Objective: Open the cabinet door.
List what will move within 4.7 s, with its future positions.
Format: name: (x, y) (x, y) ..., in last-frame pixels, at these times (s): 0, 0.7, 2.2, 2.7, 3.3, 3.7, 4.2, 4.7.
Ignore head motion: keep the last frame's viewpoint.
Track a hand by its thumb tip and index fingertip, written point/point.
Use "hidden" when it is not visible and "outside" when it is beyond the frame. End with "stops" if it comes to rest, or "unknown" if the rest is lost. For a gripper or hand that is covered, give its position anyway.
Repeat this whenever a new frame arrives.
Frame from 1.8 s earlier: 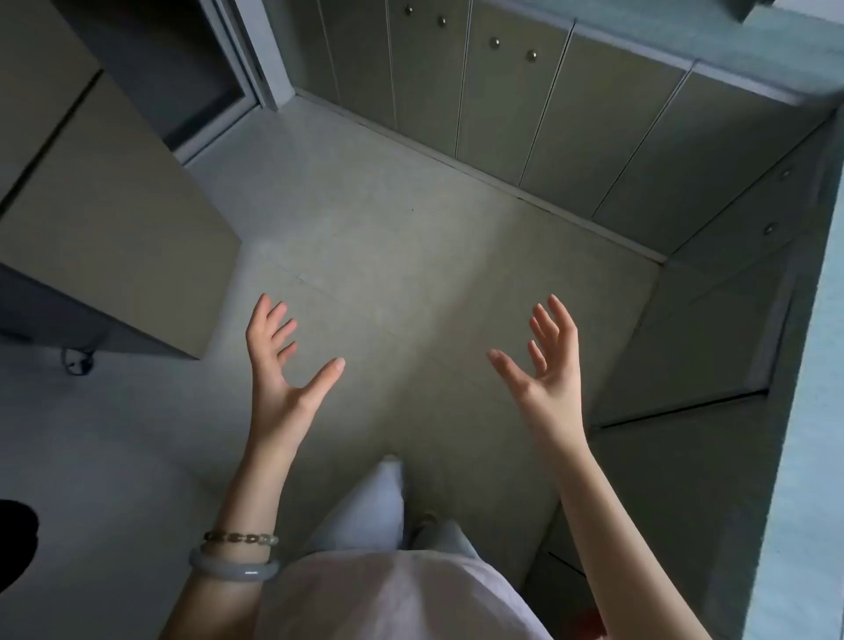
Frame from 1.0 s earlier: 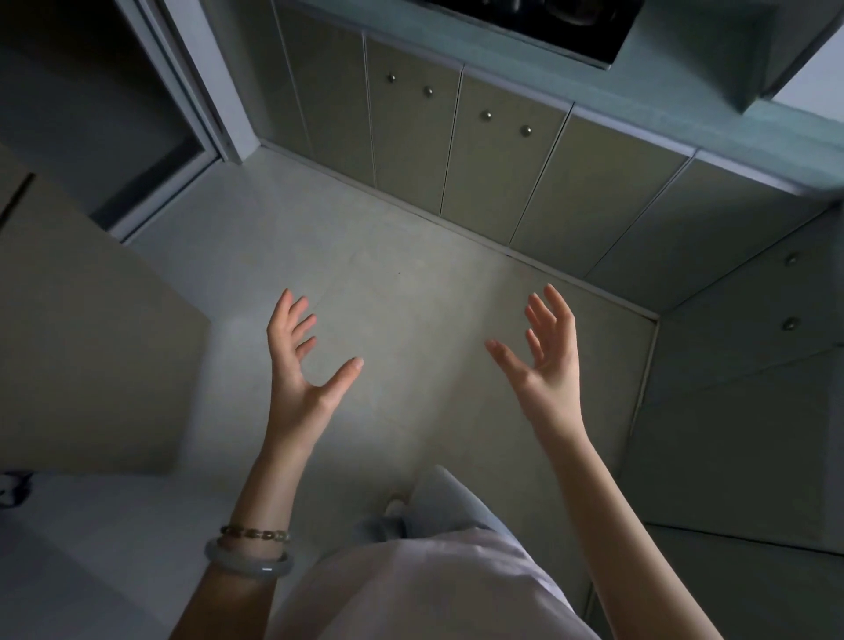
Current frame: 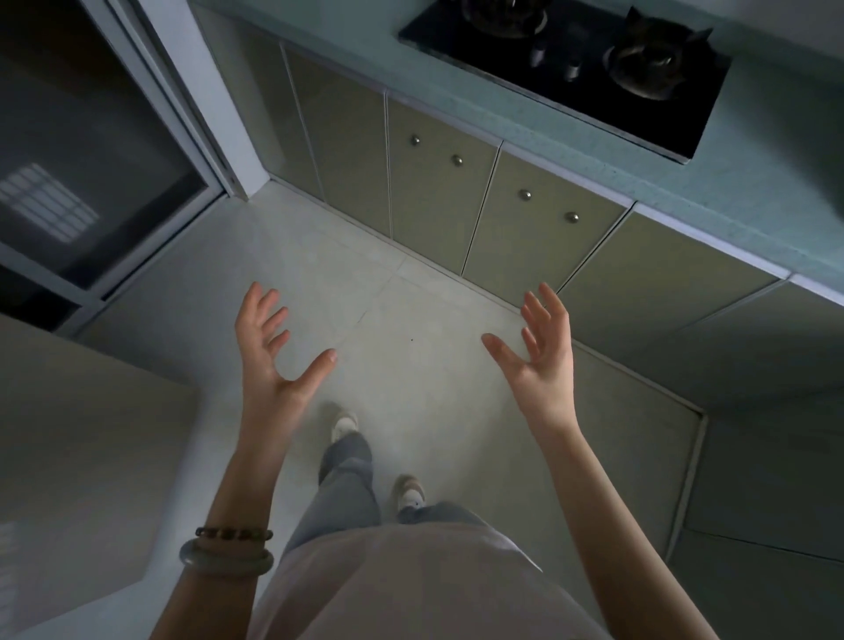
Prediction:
left hand: (335, 351)/(266, 284) (317, 168)/(288, 100) (436, 57)/(420, 3) (432, 58)/(427, 15) (434, 121)/(428, 87) (437, 172)/(433, 136) (447, 191)/(449, 154) (460, 140)/(462, 128)
right hand: (482, 337)/(532, 288) (443, 196)/(497, 168) (518, 100)/(563, 82) (502, 94)/(546, 81) (496, 140)/(531, 121) (485, 173)/(516, 158) (482, 182)/(508, 162) (492, 156)/(502, 143)

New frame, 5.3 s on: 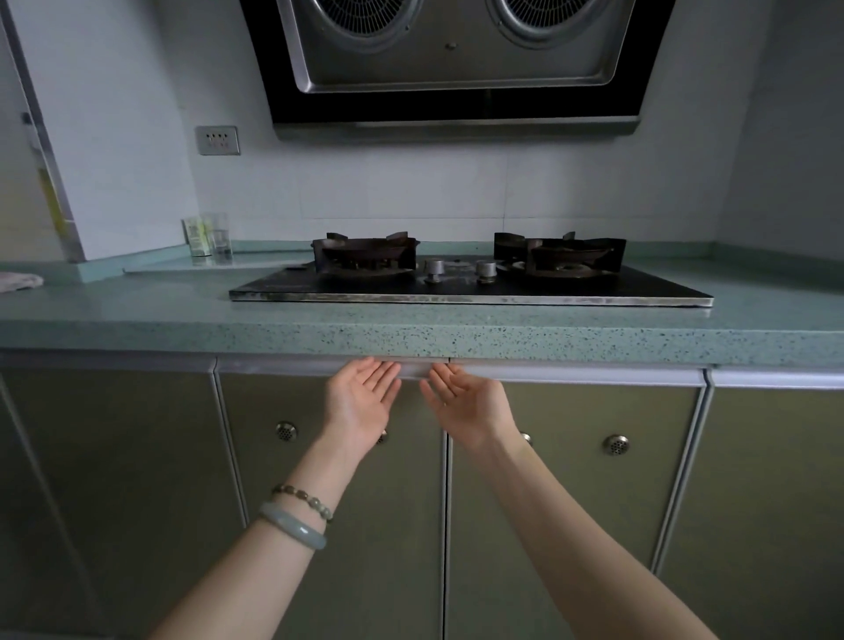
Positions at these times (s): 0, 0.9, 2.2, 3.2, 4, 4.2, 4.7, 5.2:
olive cabinet door: (336, 501) (315, 561) (179, 613) (213, 604) stops
olive cabinet door: (564, 508) (564, 508) (564, 508) (564, 508) (547, 510) (541, 537) (611, 583) (705, 599)
left hand: (377, 361)/(387, 360) (283, 425)/(313, 421) outside (398, 504)/(368, 457) (451, 522)/(440, 501) (476, 558)/(450, 541) outside outside
right hand: (445, 384)/(442, 368) (404, 467)/(353, 431) (28, 604)/outside (424, 462)/(393, 434) (454, 449)/(448, 443) (476, 503)/(481, 511) outside outside

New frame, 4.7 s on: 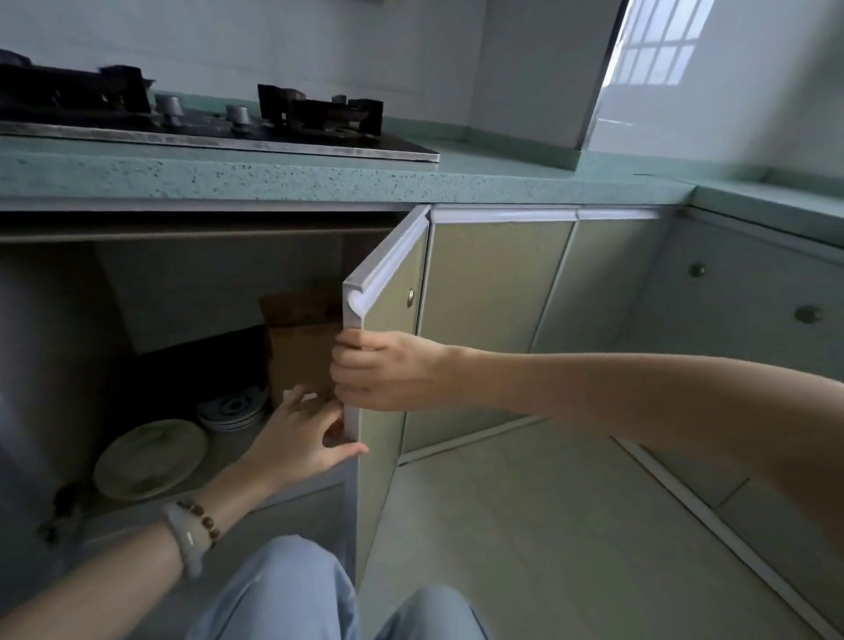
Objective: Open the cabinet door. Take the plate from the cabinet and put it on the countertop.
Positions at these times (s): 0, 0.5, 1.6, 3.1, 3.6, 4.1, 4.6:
olive cabinet door: (385, 389) (449, 386) (445, 446) stops
white plate with green leaves: (150, 458) (150, 458) (150, 458) (159, 458) (164, 459) (183, 448) (199, 435)
left hand: (372, 438)/(331, 425) (506, 459)/(482, 438) (405, 399)/(401, 384) (123, 491)/(115, 485) (130, 494)/(116, 475) (140, 474)/(134, 471) (142, 474)/(129, 467)
right hand: (351, 377)/(357, 382) (518, 388)/(524, 394) (448, 413)/(450, 420) (200, 445)/(212, 443) (198, 459)/(205, 450) (218, 448)/(228, 436) (242, 437)/(256, 422)

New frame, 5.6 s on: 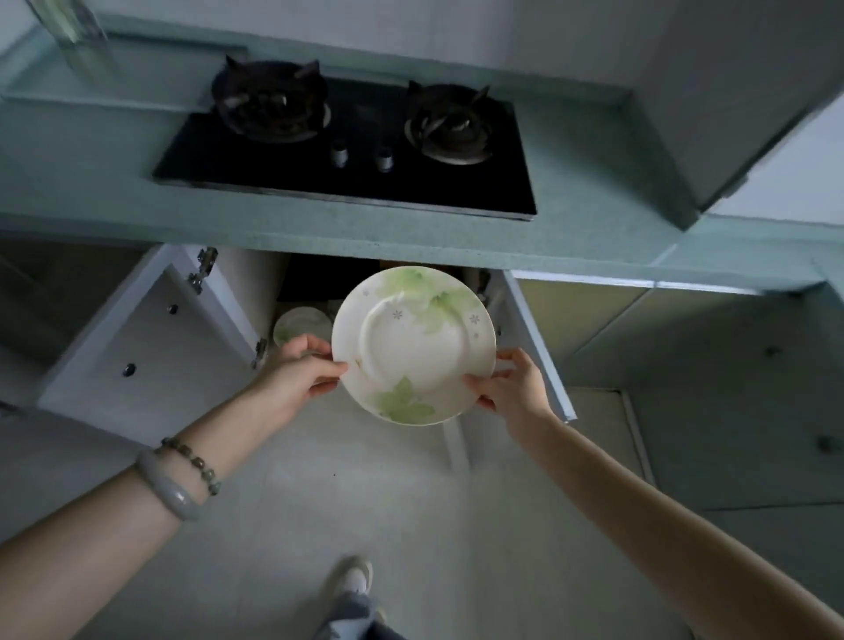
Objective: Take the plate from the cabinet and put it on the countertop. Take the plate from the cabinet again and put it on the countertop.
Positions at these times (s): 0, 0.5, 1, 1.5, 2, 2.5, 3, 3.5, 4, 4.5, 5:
white plate with green leaves: (414, 346) (678, 332) outside outside outside outside outside outside outside stops
left hand: (347, 368)/(335, 352) (570, 320)/(568, 296) outside outside outside outside outside outside outside outside outside
right hand: (463, 380)/(486, 360) (724, 410)/(760, 401) outside outside outside outside outside outside outside outside outside

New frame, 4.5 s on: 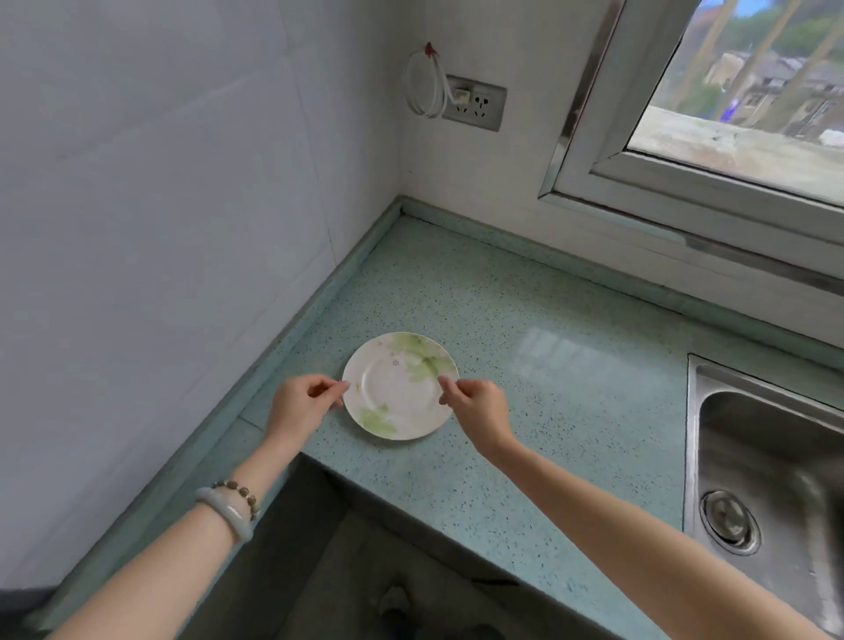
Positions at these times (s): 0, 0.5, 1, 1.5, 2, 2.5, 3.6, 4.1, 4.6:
left hand: (347, 385)/(345, 396) outside/(242, 603) unknown
right hand: (442, 378)/(441, 405) (353, 578)/(343, 506) unknown

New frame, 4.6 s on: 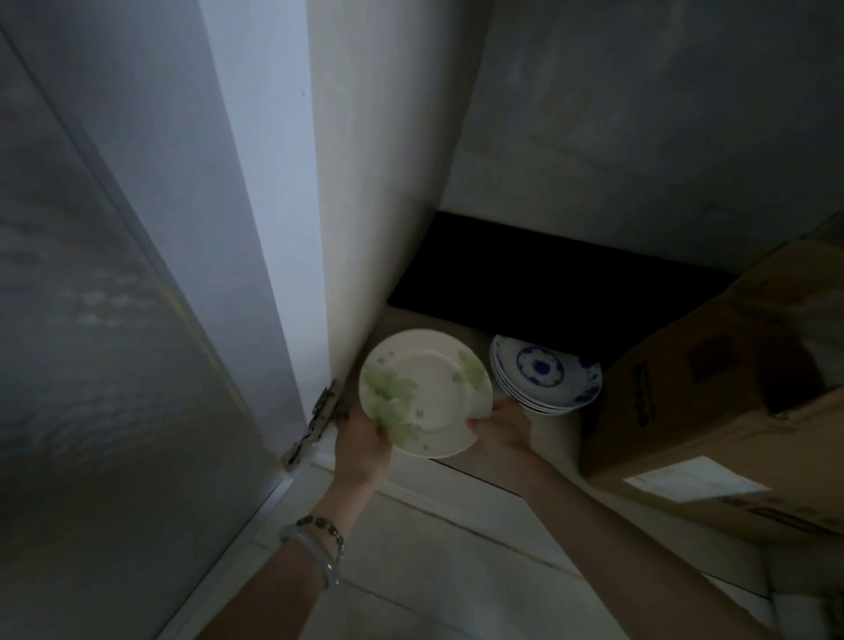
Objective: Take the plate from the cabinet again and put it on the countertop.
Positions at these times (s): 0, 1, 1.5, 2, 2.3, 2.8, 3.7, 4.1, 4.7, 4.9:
white plate with green leaves: (426, 393) (482, 411) hidden hidden hidden hidden hidden hidden hidden hidden
left hand: (385, 415)/(378, 387) (395, 484)/(386, 435) unknown
right hand: (466, 422)/(491, 411) (553, 481)/(566, 461) unknown

